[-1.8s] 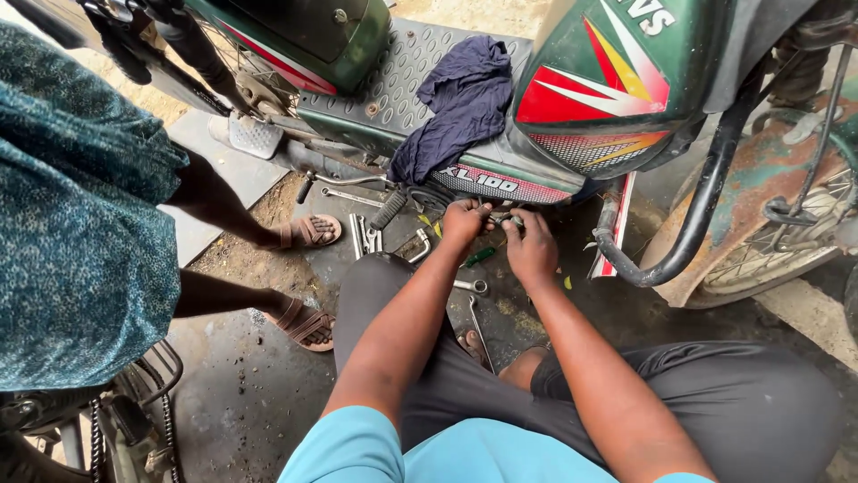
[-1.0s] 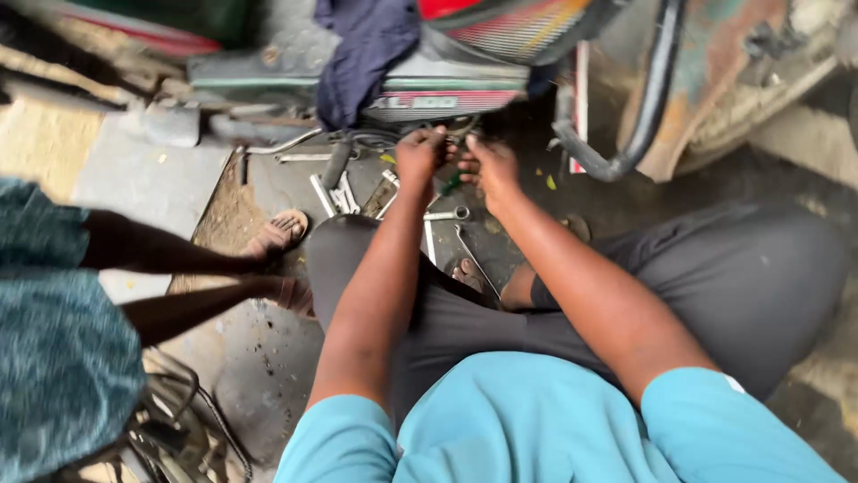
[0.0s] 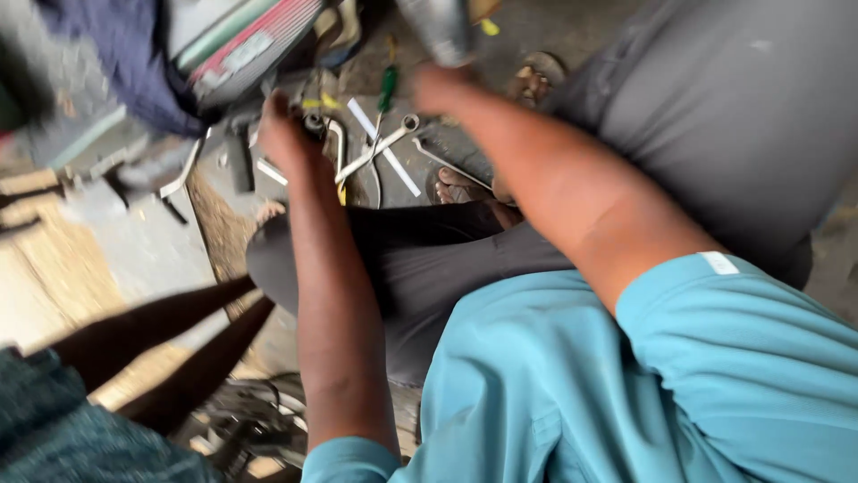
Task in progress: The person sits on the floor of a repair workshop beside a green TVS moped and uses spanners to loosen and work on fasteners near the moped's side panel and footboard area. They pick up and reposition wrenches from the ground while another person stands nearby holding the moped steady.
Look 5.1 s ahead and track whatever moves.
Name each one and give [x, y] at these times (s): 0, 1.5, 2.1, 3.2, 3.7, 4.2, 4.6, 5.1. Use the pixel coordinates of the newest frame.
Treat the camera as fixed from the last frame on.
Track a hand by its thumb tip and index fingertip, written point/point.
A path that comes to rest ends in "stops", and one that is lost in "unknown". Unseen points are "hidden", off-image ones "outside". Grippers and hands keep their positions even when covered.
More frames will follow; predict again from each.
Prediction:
small metal engine part with hose: [303, 118] [323, 96] [290, 112] [282, 86] [295, 104] [283, 108] stops
left hand: [272, 94]/[284, 97] [334, 92]/[330, 93] [299, 112]/[298, 114] [286, 84]/[291, 86] [284, 104]/[286, 106] [283, 110]/[284, 111] stops
right hand: [416, 126]/[419, 121] [452, 89]/[459, 84] [386, 50]/[410, 60] outside [314, 5]/outside [319, 12]/outside [323, 10]/outside [313, 1]/[317, 0]

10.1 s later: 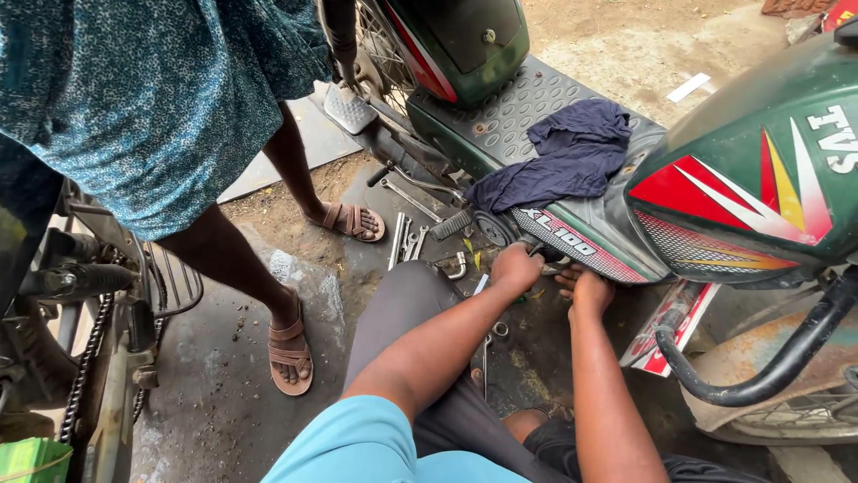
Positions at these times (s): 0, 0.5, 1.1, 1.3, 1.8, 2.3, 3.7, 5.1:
right hand: [586, 265]/[577, 267] [585, 264]/[580, 266] [584, 267]/[588, 282] [584, 268]/[588, 281] [583, 265]/[583, 278] [580, 267]/[588, 280] [573, 266]/[584, 274] [581, 272]/[585, 285]

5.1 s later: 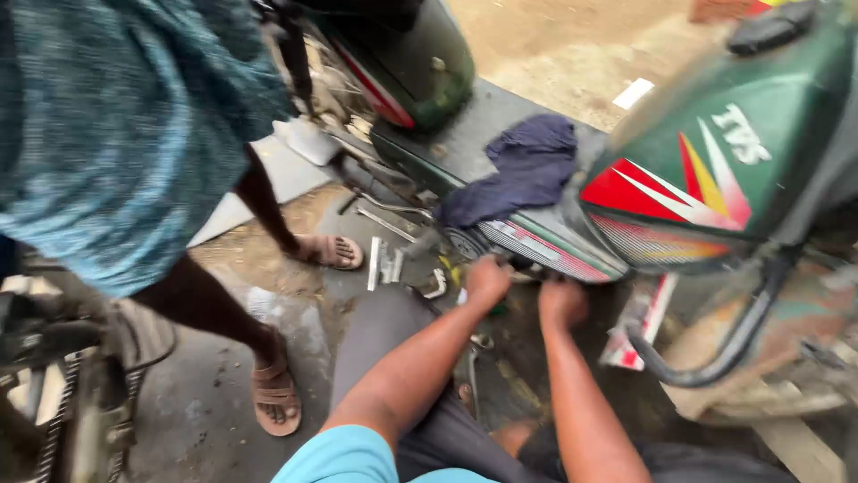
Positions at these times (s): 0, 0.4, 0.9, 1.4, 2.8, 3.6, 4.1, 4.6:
small metal engine part with hose: [507, 266] [510, 259] [518, 264] [511, 264] [520, 265] [521, 264] [518, 256] [516, 249]
left hand: [512, 271]/[506, 266] [513, 267]/[510, 267] [516, 267]/[507, 260] [508, 266]/[500, 262] [519, 268]/[513, 264] [524, 271]/[521, 273] [519, 266]/[511, 263] [520, 250]/[516, 247]
right hand: [558, 272]/[563, 284] [560, 264]/[569, 281] [558, 263]/[568, 283] [555, 270]/[565, 288] [579, 264]/[570, 265] [579, 265]/[572, 269] [570, 275]/[563, 277] [568, 262]/[563, 258]

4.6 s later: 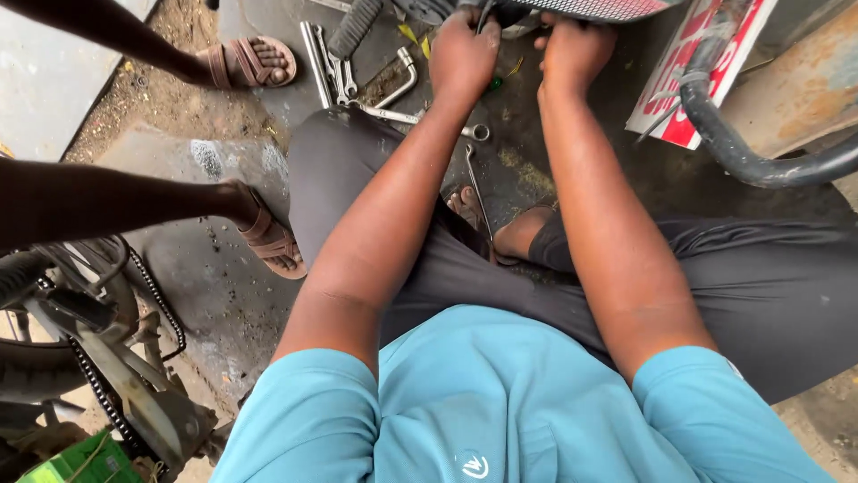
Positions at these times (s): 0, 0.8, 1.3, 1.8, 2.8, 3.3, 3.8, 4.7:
long offset ring spanner: [477, 195] [477, 195] [477, 195] [477, 195] [477, 195] [480, 189] [501, 149] [534, 122]
small metal engine part with hose: [485, 21] [492, 31] [481, 44] [462, 37] [490, 58] [501, 44] [481, 30] [444, 48]
left hand: [492, 22]/[485, 18] [492, 25]/[485, 14] [466, 3]/[475, 21] [456, 2]/[459, 21] [489, 29]/[478, 34] [492, 42]/[471, 31] [459, 43]/[448, 36] [432, 58]/[411, 24]
right hand: [568, 14]/[560, 8] [562, 4]/[558, 0] [515, 12]/[492, 28] [468, 153]/[469, 145] unknown

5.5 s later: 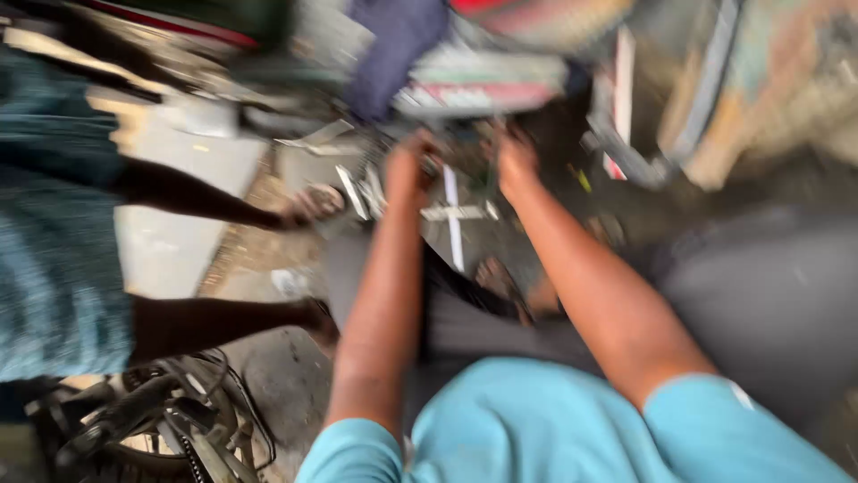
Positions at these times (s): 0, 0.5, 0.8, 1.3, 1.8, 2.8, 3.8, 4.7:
long offset ring spanner: [496, 164] [420, 176] [412, 188] [434, 183] [402, 179] [399, 185] [433, 181] [466, 161]
right hand: [498, 132]/[496, 125] [482, 117]/[477, 121] [479, 115]/[473, 127] [504, 115]/[488, 129] [478, 115]/[472, 124] [476, 114]/[473, 125] [489, 122]/[484, 127] [485, 135]/[479, 130]

